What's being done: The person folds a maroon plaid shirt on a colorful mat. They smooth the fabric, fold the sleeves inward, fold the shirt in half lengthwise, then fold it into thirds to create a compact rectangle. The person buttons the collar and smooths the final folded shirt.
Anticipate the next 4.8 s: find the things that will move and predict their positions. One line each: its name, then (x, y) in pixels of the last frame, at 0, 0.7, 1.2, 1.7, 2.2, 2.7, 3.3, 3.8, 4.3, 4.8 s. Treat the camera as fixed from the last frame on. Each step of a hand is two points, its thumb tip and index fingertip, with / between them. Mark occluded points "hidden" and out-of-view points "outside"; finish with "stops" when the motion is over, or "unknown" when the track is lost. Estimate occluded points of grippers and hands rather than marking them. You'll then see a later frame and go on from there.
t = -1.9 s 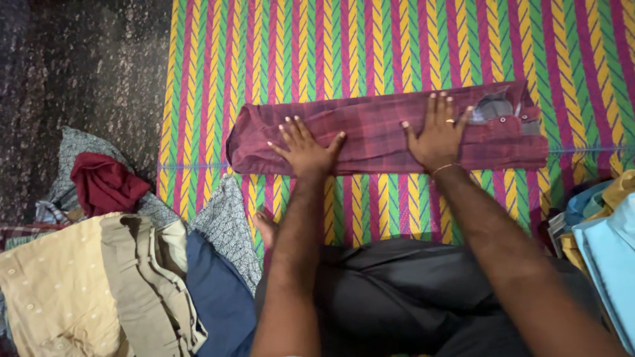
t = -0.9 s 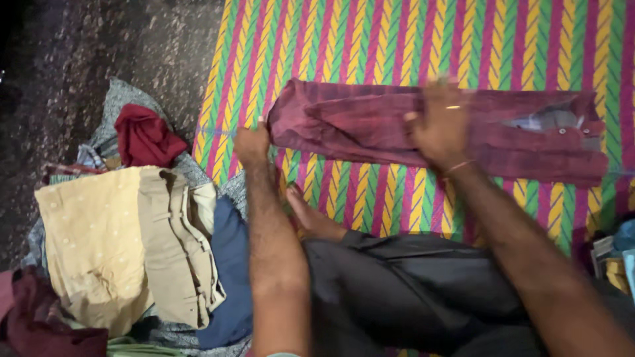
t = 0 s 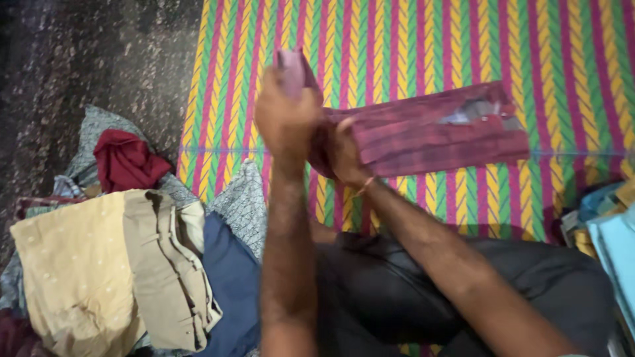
maroon plaid shirt: (397, 134) (485, 108) (481, 104) (387, 133) (372, 140) (370, 134) (383, 132) (383, 131) (374, 141) (369, 141)
left hand: (305, 86)/(289, 85) (423, 173)/(417, 158) (398, 132)/(369, 116) (181, 158)/(176, 161) (268, 154)/(253, 158) (271, 162)/(256, 160) (264, 151)/(256, 153) (265, 168)/(248, 163) (275, 157)/(260, 133) (269, 160)/(263, 147)
right hand: (322, 140)/(326, 117) (576, 90)/(542, 83) (559, 77)/(516, 69) (282, 142)/(283, 124) (531, 108)/(527, 113) (527, 134)/(531, 136) (521, 126)/(524, 129) (525, 132)/(527, 134) (490, 102)/(497, 96) (462, 106)/(469, 96)

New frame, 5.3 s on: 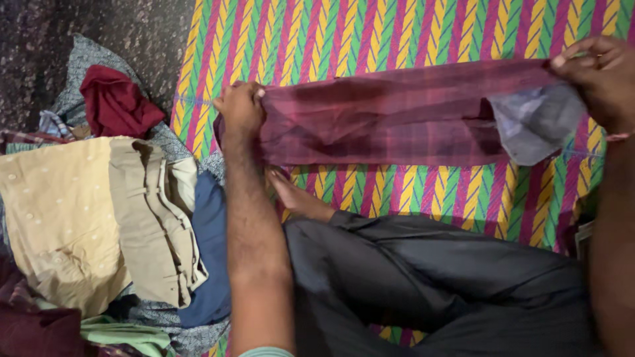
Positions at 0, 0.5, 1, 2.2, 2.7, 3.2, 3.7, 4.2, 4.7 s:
maroon plaid shirt: (392, 116) (385, 119) (380, 122) (378, 123) (377, 123) (374, 122) (380, 119) (380, 120) (384, 121)
left hand: (260, 91)/(260, 91) (267, 92)/(255, 90) (273, 89)/(255, 84) (346, 155)/(344, 126) (343, 149)/(338, 126) (338, 150)/(333, 137) (339, 149)/(333, 140) (347, 155)/(331, 139) (337, 149)/(330, 142)
right hand: (550, 69)/(558, 66) (526, 94)/(556, 65) (514, 95)/(544, 68) (505, 125)/(519, 121) (497, 140)/(498, 120) (517, 114)/(524, 110) (528, 136)/(543, 127) (540, 113)/(537, 107) (527, 92)/(534, 86)

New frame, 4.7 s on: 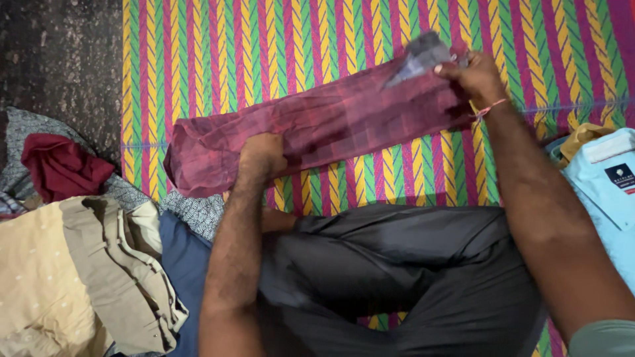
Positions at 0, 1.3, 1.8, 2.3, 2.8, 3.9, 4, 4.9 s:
left hand: (281, 158)/(275, 153) (294, 170)/(275, 155) (298, 146)/(279, 142) (295, 130)/(272, 98) (274, 136)/(243, 106) (306, 128)/(287, 95) (299, 117)/(284, 94) (255, 96)/(244, 96)
right hand: (439, 69)/(444, 62) (440, 75)/(445, 70) (368, 109)/(373, 94) (357, 114)/(372, 74) (356, 116)/(365, 74) (340, 123)/(344, 87) (338, 118)/(341, 87) (317, 80)/(315, 75)

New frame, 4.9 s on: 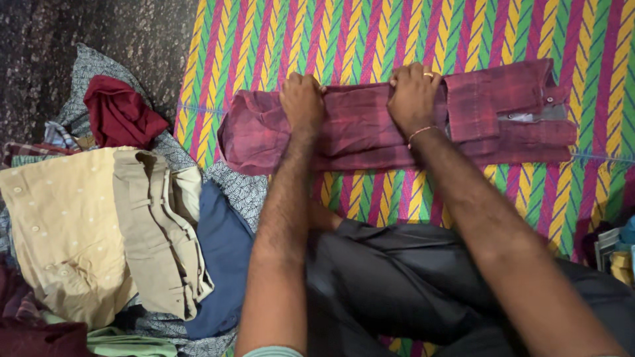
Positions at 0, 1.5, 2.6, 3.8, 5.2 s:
maroon plaid shirt: (395, 124) (400, 120) (401, 118) (460, 136) (468, 134)
left hand: (326, 87)/(315, 85) (228, 111)/(197, 114) (360, 69)/(362, 43) (510, 186)/(501, 155) (498, 146)/(488, 131)
right hand: (396, 83)/(395, 78) (364, 117)/(383, 82) (376, 105)/(361, 84) (517, 145)/(496, 104) (485, 134)/(459, 115)

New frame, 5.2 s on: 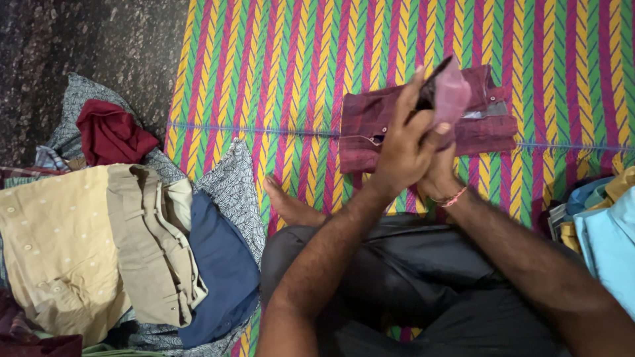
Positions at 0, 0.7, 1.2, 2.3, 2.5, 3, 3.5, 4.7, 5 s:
maroon plaid shirt: (425, 121) (422, 114) (431, 107) (440, 106) (442, 104) (429, 118) (431, 119) (425, 120) (426, 121)
left hand: (450, 128)/(441, 117) (491, 170)/(487, 116) (411, 158)/(378, 87) (380, 149)/(375, 105) (370, 148)/(360, 115) (368, 153)/(364, 123) (367, 154)/(366, 122) (371, 160)/(364, 123) (374, 170)/(382, 134)
right hand: (443, 124)/(419, 109) (490, 161)/(488, 113) (468, 95)/(443, 92) (494, 83)/(470, 83) (488, 86)/(465, 84) (533, 86)/(493, 97) (484, 124)/(489, 130) (493, 129)/(508, 107) (494, 129)/(515, 106)

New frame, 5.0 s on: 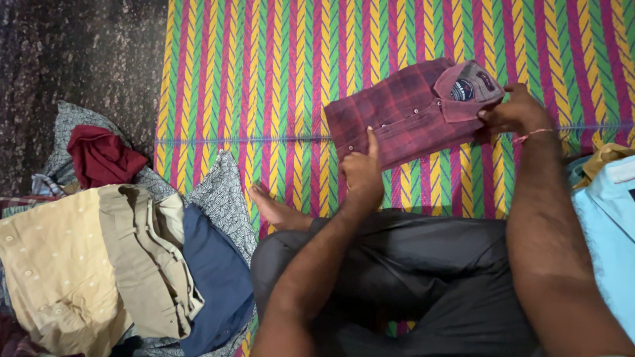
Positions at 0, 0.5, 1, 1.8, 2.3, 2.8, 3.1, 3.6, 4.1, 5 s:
maroon plaid shirt: (413, 112) (416, 112) (414, 115) (404, 108) (391, 120) (391, 121) (394, 120) (394, 119) (397, 122) (396, 131)
left hand: (364, 166)/(369, 129) (369, 162)/(376, 128) (367, 135)/(325, 128) (358, 136)/(351, 133) (411, 191)/(404, 202) (374, 165)/(350, 161) (370, 163)/(360, 165) (376, 168)/(357, 170) (379, 180)/(359, 179) (404, 155)/(401, 142)
right hand: (482, 115)/(502, 90) (485, 118)/(493, 111) (461, 129)/(477, 129) (416, 128)/(428, 115) (419, 120)/(437, 103) (422, 116)/(438, 110) (436, 113)/(437, 117) (430, 115)/(438, 115) (435, 124)/(451, 115) (420, 122)/(427, 112)

